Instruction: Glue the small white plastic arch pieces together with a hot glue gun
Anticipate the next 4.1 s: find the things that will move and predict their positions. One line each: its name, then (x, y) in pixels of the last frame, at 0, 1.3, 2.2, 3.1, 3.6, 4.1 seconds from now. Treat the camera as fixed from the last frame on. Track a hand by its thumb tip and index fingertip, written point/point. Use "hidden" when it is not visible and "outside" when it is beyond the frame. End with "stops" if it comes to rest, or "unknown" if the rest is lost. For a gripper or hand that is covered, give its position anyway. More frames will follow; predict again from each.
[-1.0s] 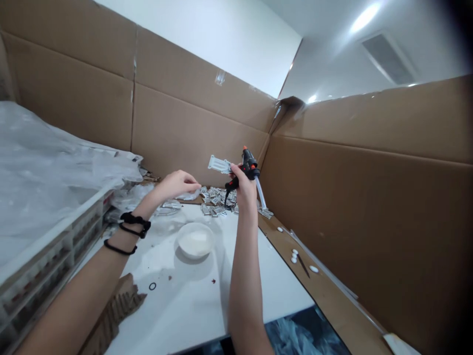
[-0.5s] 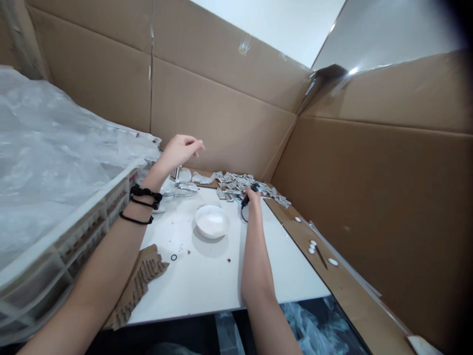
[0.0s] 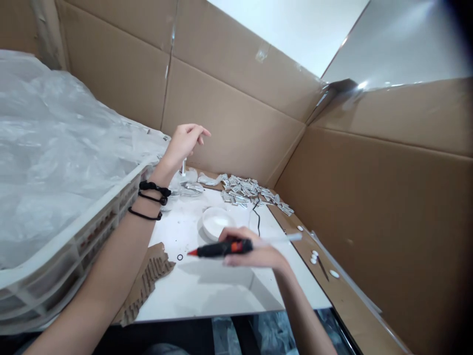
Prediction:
black and orange hot glue gun: (225, 248) (209, 274) (272, 233) (248, 165) (250, 155) (235, 151)
white plastic arch piece: (183, 166) hidden hidden (227, 194) (233, 167) (213, 160)
left hand: (203, 132)/(211, 137) (229, 157)/(232, 165) (228, 196)/(229, 200) (230, 193)/(227, 199) (241, 161)/(231, 170) (182, 117)/(195, 129)
right hand: (224, 266)/(225, 249) (199, 296)/(204, 279) (270, 233)/(258, 238) (237, 169)/(243, 176) (238, 159)/(242, 169) (220, 152)/(222, 153)

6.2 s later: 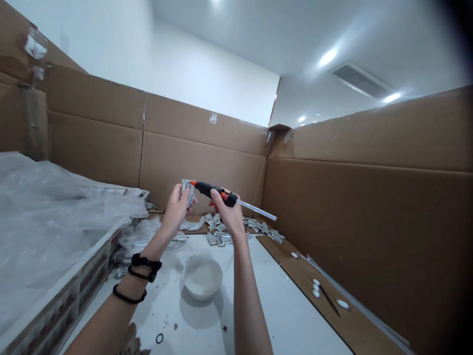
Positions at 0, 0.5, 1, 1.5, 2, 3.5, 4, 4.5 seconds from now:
right hand: (212, 190)/(212, 200) (212, 190)/(213, 205) (215, 189)/(217, 206) (215, 190)/(219, 206) stops

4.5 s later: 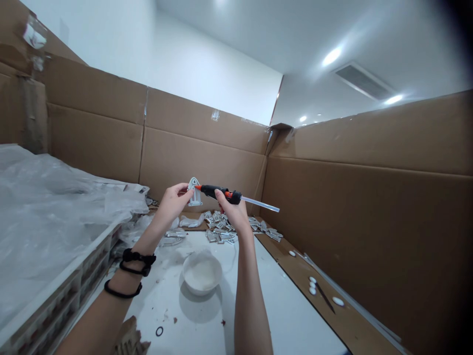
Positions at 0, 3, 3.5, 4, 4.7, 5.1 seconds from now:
black and orange hot glue gun: (220, 194) (220, 221) (221, 193) (201, 190) (228, 184) (237, 184)
small clear plastic bag: hidden (170, 221) (188, 203) (171, 195) (206, 200) (198, 198)
bunch of white plastic arch pieces: hidden hidden (190, 204) (172, 196) (204, 205) (200, 202)
left hand: (196, 189)/(198, 189) (177, 235)/(178, 233) (180, 202)/(184, 202) (169, 189)/(171, 187) (198, 193)/(207, 195) (197, 195)/(189, 187)
right hand: (216, 190)/(221, 206) (211, 220)/(212, 222) (211, 197)/(211, 197) (192, 197)/(193, 196) (219, 184)/(220, 194) (226, 183)/(223, 192)

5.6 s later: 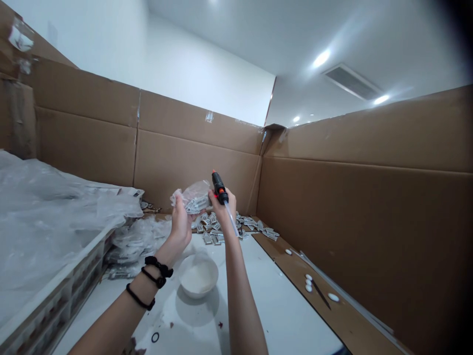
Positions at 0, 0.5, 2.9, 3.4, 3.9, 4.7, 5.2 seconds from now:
black and orange hot glue gun: (220, 188) (224, 187) (268, 186) (259, 186) (250, 187) (217, 185) (212, 193)
small clear plastic bag: (193, 197) (209, 209) hidden hidden hidden hidden hidden
bunch of white plastic arch pieces: (195, 204) hidden hidden hidden hidden (197, 215) (188, 203)
right hand: (209, 190)/(211, 194) (220, 191)/(223, 197) (255, 186)/(253, 183) unknown

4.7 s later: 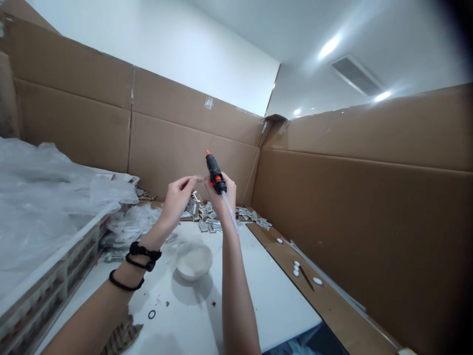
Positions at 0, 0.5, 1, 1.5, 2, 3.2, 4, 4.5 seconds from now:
black and orange hot glue gun: (215, 174) (210, 181) (200, 178) (211, 174) (217, 173) (218, 172) (219, 173) (218, 176)
bunch of white plastic arch pieces: (194, 202) (185, 191) (186, 192) (194, 193) (193, 189) (198, 193) (200, 194) (185, 178)
left hand: (198, 178)/(203, 181) (182, 174)/(185, 183) (186, 175)/(186, 186) (197, 184)/(196, 186) (199, 182)/(199, 172) (206, 186)/(202, 182) (202, 182)/(203, 181) (187, 177)/(182, 168)
right hand: (207, 177)/(210, 184) (202, 188)/(208, 194) (196, 188)/(200, 189) (206, 185)/(206, 180) (203, 178)/(206, 175) (204, 177)/(207, 174) (204, 177)/(208, 175) (216, 172)/(209, 187)

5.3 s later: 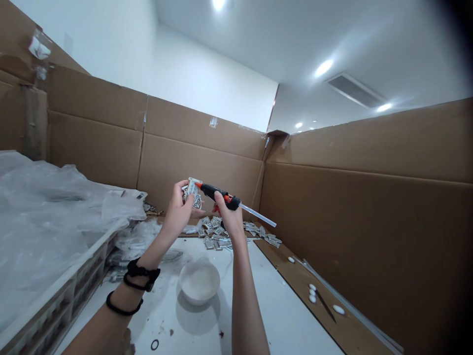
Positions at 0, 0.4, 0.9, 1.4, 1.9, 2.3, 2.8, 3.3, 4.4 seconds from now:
black and orange hot glue gun: (220, 196) (220, 197) (222, 195) (232, 191) (225, 189) (223, 197) (221, 199) (221, 199) (227, 191)
bunch of white plastic arch pieces: (192, 193) (193, 194) (189, 192) (198, 203) (197, 193) (192, 195) (193, 195) (193, 195) (197, 195)
left hand: (196, 192)/(190, 183) (196, 193)/(190, 183) (192, 191)/(188, 181) (202, 200)/(203, 193) (199, 192)/(200, 196) (192, 194)/(196, 197) (192, 195)/(197, 196) (192, 195)/(197, 196) (198, 194)/(202, 197)
right hand: (216, 192)/(215, 209) (216, 192)/(218, 209) (217, 191)/(221, 208) (218, 195)/(214, 199) (209, 194)/(210, 201) (219, 196)/(216, 205) (216, 197)/(221, 213) (216, 198)/(223, 213) (214, 200)/(213, 205)

